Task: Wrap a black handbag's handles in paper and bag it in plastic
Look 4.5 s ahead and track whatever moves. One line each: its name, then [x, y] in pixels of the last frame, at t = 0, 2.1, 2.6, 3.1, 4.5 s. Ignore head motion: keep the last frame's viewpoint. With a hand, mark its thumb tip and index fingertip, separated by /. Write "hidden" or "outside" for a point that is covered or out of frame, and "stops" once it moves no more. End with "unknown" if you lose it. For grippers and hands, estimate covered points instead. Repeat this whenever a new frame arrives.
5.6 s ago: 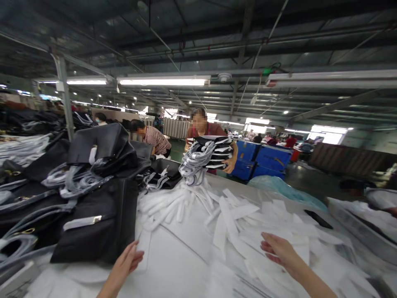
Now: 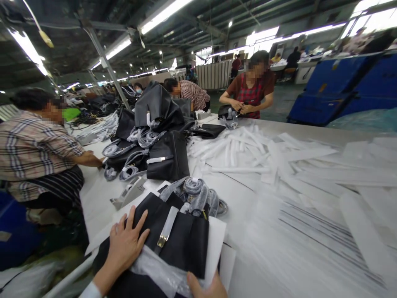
black handbag with wrapped handles: [167, 244] hidden [159, 255] [186, 271] outside
stack of black handbags: [164, 265] outside outside outside [139, 291]

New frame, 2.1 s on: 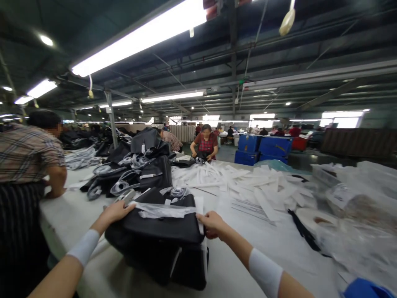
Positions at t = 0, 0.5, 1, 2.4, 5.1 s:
black handbag with wrapped handles: hidden [165, 216] [185, 211] outside outside
stack of black handbags: [163, 248] [163, 248] [163, 248] [155, 233] [162, 232]

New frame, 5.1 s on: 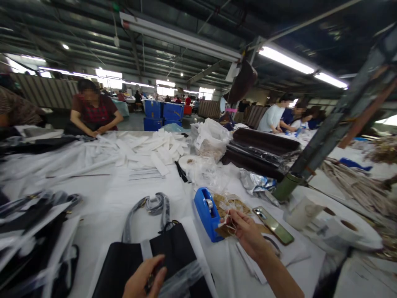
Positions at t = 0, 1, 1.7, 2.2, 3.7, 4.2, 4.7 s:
brown hang tag with string: [228, 225] outside outside [160, 271] hidden hidden [139, 226]
left hand: [165, 270]/[167, 258] [173, 274]/[170, 284] [149, 269]/[145, 281] [130, 227]/[120, 235] unknown
right hand: [231, 210]/[227, 214] [200, 280]/[194, 278] [150, 272]/[148, 261] [148, 245]/[152, 251] unknown

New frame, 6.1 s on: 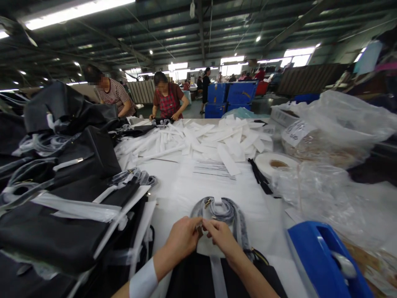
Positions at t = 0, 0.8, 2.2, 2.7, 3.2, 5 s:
black handbag with wrapped handles: [217, 280] [217, 280] outside outside outside outside
left hand: [197, 230]/[203, 225] [198, 236]/[203, 217] unknown
right hand: [201, 218]/[200, 228] [203, 222]/[201, 231] [172, 291]/[187, 255] unknown

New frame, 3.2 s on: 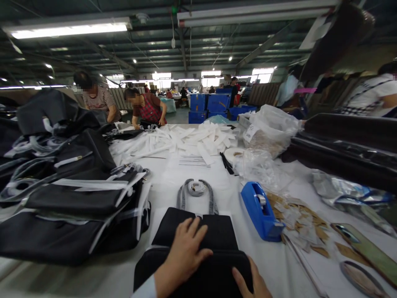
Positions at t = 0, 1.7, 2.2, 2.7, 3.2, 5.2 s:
black handbag with wrapped handles: [195, 252] [201, 238] [195, 230] [196, 231] [198, 231] [208, 189]
left hand: [206, 249]/[203, 227] [173, 228]/[178, 229] [173, 222]/[176, 226] unknown
right hand: [239, 266]/[247, 255] [215, 228]/[214, 212] [178, 213]/[179, 213] [179, 212]/[180, 212] [176, 211]/[177, 212] [268, 170]/[270, 172]

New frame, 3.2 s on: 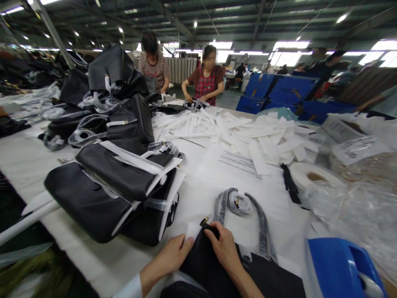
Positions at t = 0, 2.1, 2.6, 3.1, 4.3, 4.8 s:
black handbag with wrapped handles: [233, 275] [262, 222] [262, 222] outside hidden hidden
small clear plastic piece: hidden [373, 238] outside [245, 269] outside hidden
right hand: [207, 228]/[207, 228] [394, 237]/[394, 242] outside outside unknown

